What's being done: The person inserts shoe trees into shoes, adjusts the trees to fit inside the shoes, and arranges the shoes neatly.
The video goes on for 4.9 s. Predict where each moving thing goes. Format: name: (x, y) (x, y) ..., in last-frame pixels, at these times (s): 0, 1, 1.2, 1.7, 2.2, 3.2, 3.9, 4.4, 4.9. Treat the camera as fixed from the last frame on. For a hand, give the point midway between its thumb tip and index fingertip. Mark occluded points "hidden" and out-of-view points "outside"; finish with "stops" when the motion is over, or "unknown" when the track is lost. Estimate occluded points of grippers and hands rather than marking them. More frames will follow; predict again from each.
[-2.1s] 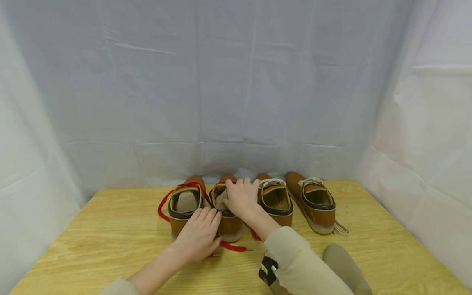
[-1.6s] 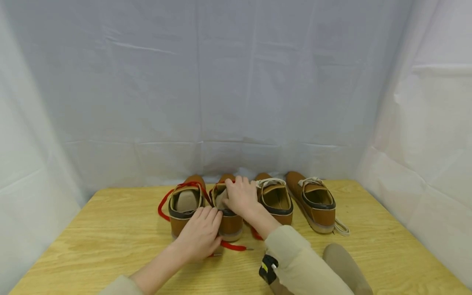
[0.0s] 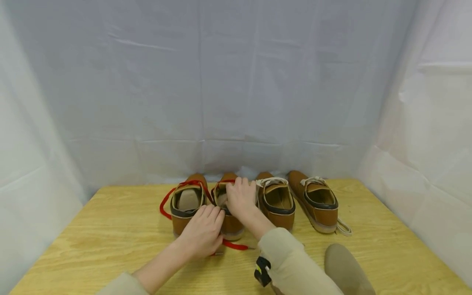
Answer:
right hand: (223, 195) (226, 193) (225, 193) (226, 190) (227, 188) (227, 189) (226, 190) (228, 191) (234, 189)

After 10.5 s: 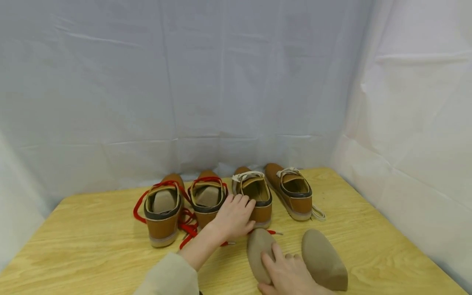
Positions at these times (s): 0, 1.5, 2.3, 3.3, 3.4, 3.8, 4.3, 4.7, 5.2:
beige insole-shaped shoe tree: (263, 260) (286, 225) (278, 196) (269, 196) (267, 196) (264, 197) stops
right hand: (255, 267) (281, 228) (276, 202) (267, 200) (265, 200) (261, 199) (256, 199) (256, 197) (261, 203)

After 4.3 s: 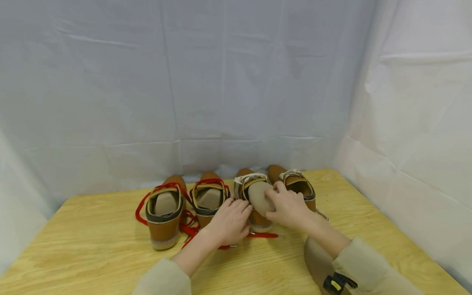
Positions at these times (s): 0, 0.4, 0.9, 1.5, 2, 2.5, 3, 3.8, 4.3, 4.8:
right hand: (258, 201) (259, 199) (264, 206) (266, 202) (263, 197) (263, 195) (262, 195) (257, 195) stops

